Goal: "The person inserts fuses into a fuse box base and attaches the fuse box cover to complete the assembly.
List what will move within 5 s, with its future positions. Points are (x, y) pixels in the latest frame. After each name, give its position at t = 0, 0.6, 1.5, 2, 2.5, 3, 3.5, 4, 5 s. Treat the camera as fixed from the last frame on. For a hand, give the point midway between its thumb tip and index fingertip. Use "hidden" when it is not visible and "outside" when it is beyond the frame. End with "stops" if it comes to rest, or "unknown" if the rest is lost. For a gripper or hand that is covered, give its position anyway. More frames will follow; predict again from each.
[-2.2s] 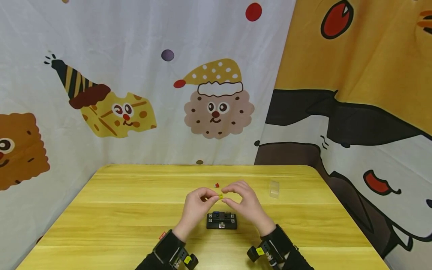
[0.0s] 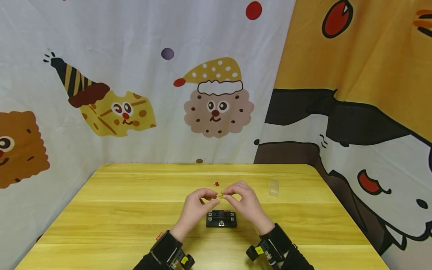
yellow blade fuse: (221, 197) (222, 197) (219, 202) (219, 205) (218, 207) (216, 211) (215, 213) (214, 214) hidden
left hand: (220, 199) (220, 204) (216, 214) (213, 217) (212, 222) stops
right hand: (225, 197) (226, 198) (223, 203) (222, 205) (220, 208) (219, 213) (218, 215) stops

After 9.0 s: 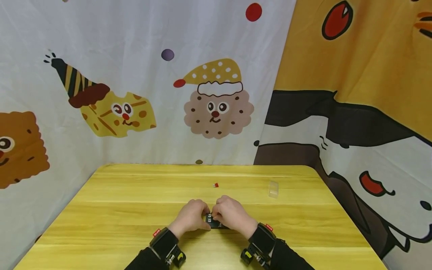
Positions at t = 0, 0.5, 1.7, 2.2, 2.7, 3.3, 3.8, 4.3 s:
right hand: (216, 219) (215, 219) (222, 209) (227, 204) (232, 201) (232, 194) (228, 189) (225, 187)

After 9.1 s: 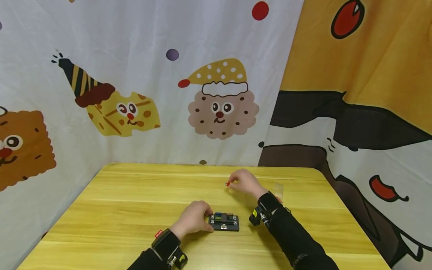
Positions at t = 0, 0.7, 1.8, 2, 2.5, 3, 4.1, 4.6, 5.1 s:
red blade fuse: (227, 184) (228, 186) (228, 192) (227, 192) (224, 196) (222, 198) (220, 198) (220, 193) (222, 192)
left hand: (214, 225) (214, 225) (214, 219) (213, 211) (219, 199) (220, 199) (220, 199) (219, 194) (221, 194)
right hand: (231, 186) (232, 188) (231, 193) (231, 195) (228, 198) (226, 200) (225, 198) (229, 191) (226, 192)

